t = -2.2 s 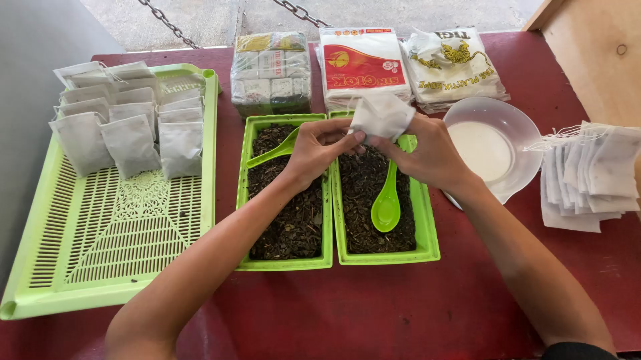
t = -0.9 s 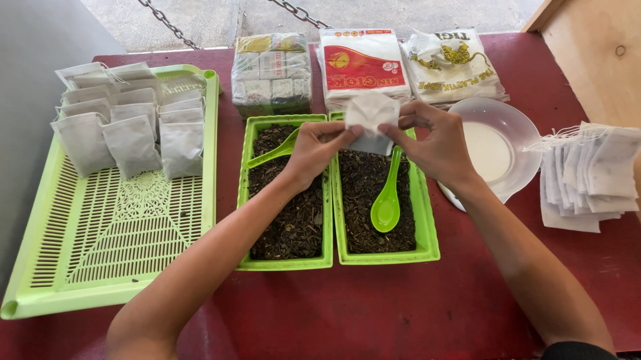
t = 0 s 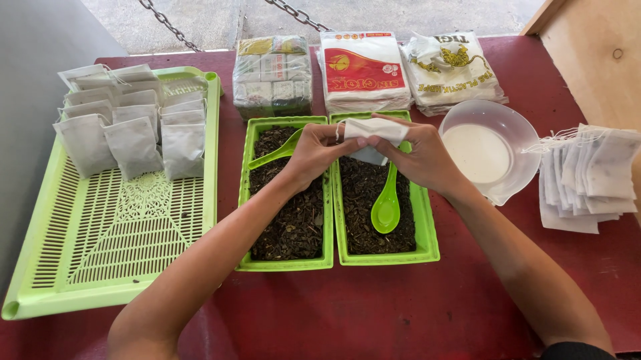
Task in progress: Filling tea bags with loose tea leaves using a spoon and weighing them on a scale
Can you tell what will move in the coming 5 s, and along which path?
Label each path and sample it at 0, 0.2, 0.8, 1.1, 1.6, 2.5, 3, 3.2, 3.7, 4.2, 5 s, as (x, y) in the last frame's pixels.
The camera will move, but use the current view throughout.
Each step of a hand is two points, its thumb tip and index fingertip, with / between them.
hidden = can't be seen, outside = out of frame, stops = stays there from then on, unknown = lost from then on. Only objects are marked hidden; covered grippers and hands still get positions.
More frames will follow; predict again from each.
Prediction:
white filled drawstring tea bag: (374, 136) (371, 139) (381, 129) (383, 146) (383, 130) (374, 131) (375, 131) (374, 131) (377, 134) (381, 144) (380, 135)
left hand: (369, 143)/(368, 132) (366, 147)/(366, 136) (358, 136)/(359, 123) (357, 138)/(360, 123) (372, 151)/(370, 126) (367, 135)/(369, 129) (373, 143)/(369, 119) (370, 139)/(369, 119) (367, 144)/(367, 134) (366, 149)/(369, 143) (373, 137)/(373, 135)
right hand: (374, 141)/(365, 131) (376, 136)/(366, 128) (386, 139)/(383, 131) (380, 149)/(372, 134) (384, 132)/(376, 121) (374, 142)/(365, 134) (381, 137)/(380, 137) (386, 127)/(383, 130) (378, 138)/(378, 116) (367, 153)/(351, 142) (377, 155)/(375, 135)

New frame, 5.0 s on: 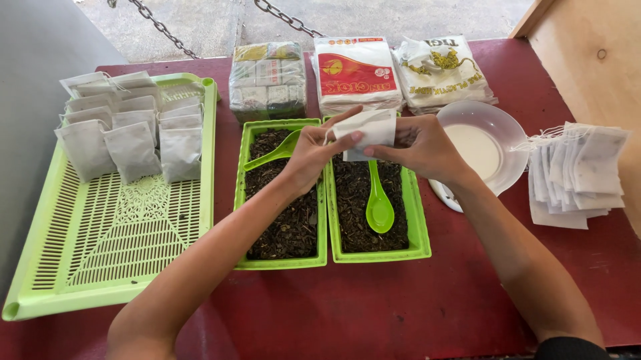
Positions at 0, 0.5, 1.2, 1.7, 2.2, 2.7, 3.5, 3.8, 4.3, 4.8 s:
white filled drawstring tea bag: (366, 133) (387, 124) (462, 130) (503, 138) (486, 139) (473, 133) (473, 133) (473, 133) (465, 136) (461, 134)
clear plastic weighing bowl: (479, 149) (479, 149) (479, 149) (479, 149) (479, 149) (478, 152) (462, 142) (464, 139) stops
left hand: (363, 137)/(364, 136) (363, 139)/(365, 127) (441, 155)/(433, 144) (476, 146)/(451, 141) (468, 136)/(474, 107) (473, 132)/(450, 100) (464, 120)/(441, 84) (469, 135)/(465, 103) (442, 151)/(452, 141) (454, 151)/(458, 138)
right hand: (367, 155)/(366, 135) (382, 143)/(381, 128) (454, 146)/(452, 133) (504, 130)/(505, 124) (504, 122)/(513, 92) (481, 126)/(486, 109) (474, 98)/(482, 93) (491, 92)/(491, 73) (473, 141)/(467, 132) (470, 153)/(459, 140)

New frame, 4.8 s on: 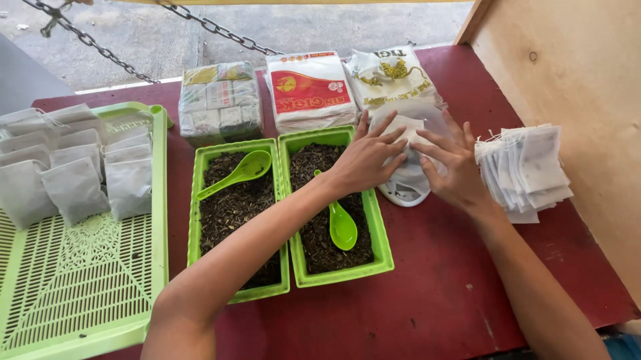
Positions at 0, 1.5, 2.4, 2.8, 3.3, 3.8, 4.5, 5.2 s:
left hand: (406, 158)/(410, 144) (402, 160)/(400, 150) (390, 139)/(394, 121) (413, 180)/(405, 125) (399, 188)/(399, 119) (389, 195)/(402, 111) (387, 187)/(405, 103) (418, 147)/(412, 130)
right hand: (422, 158)/(411, 146) (425, 148)/(415, 150) (459, 158)/(442, 137) (419, 191)/(440, 108) (420, 180)/(435, 109) (416, 196)/(437, 108) (412, 201)/(449, 100) (428, 150)/(423, 137)

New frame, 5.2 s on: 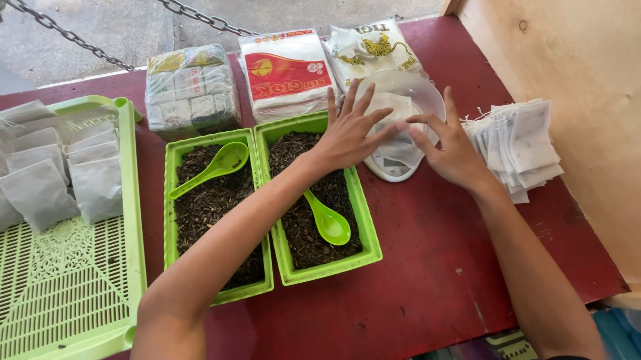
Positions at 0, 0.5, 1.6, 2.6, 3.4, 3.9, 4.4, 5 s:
left hand: (401, 130)/(394, 112) (397, 130)/(391, 118) (390, 122)/(388, 111) (378, 117)/(383, 97) (381, 105)/(382, 90) (376, 97)/(382, 88) (377, 99)/(383, 90) (386, 128)/(384, 115)
right hand: (412, 133)/(407, 119) (415, 127)/(407, 119) (400, 169)/(450, 98) (403, 171)/(456, 94) (437, 152)/(456, 93) (434, 156)/(455, 94) (433, 156)/(454, 93) (431, 145)/(456, 97)

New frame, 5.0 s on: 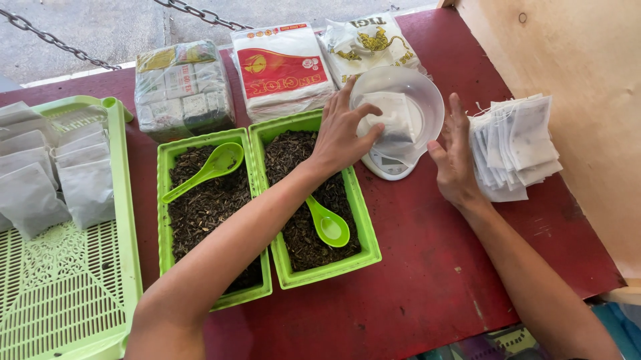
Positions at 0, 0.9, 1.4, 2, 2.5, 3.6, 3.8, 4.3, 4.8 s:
white filled drawstring tea bag: (391, 119) (391, 119) (389, 120) (395, 91) (402, 101) (399, 105) (399, 106) (397, 106) (399, 117)
left hand: (384, 126)/(381, 113) (383, 120)/(378, 97) (378, 132)/(377, 97) (384, 120)/(375, 103) (379, 119)/(379, 104) (380, 120)/(375, 111) (379, 119)/(377, 110) (377, 117)/(375, 112) (371, 112)/(374, 107)
right hand: (430, 144)/(455, 94) (400, 114)/(407, 65) (390, 110)/(385, 88) (409, 91)/(413, 87) (417, 106)/(416, 78) (406, 118)/(407, 87) (411, 119)/(413, 97) (402, 121)/(404, 104) (422, 116)/(416, 104)

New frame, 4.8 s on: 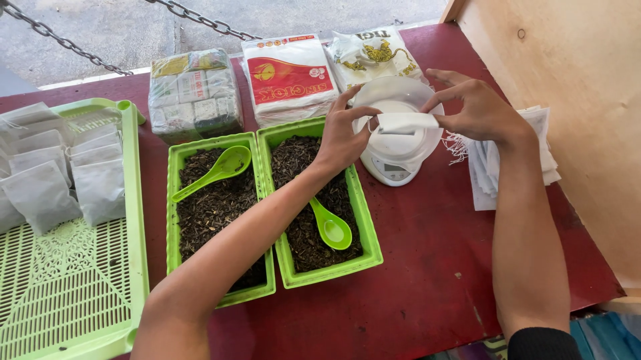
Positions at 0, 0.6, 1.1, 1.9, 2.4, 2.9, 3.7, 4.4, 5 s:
left hand: (377, 118)/(380, 114) (389, 131)/(379, 123) (382, 130)/(384, 122) (381, 124)/(376, 119) stops
right hand: (427, 123)/(421, 112) (405, 131)/(407, 114) (401, 133)/(399, 124) (410, 126)/(411, 119) (412, 127)/(414, 123) (418, 117)/(427, 120) (427, 107)/(431, 110) (426, 109)/(423, 87) (427, 108)/(426, 94)

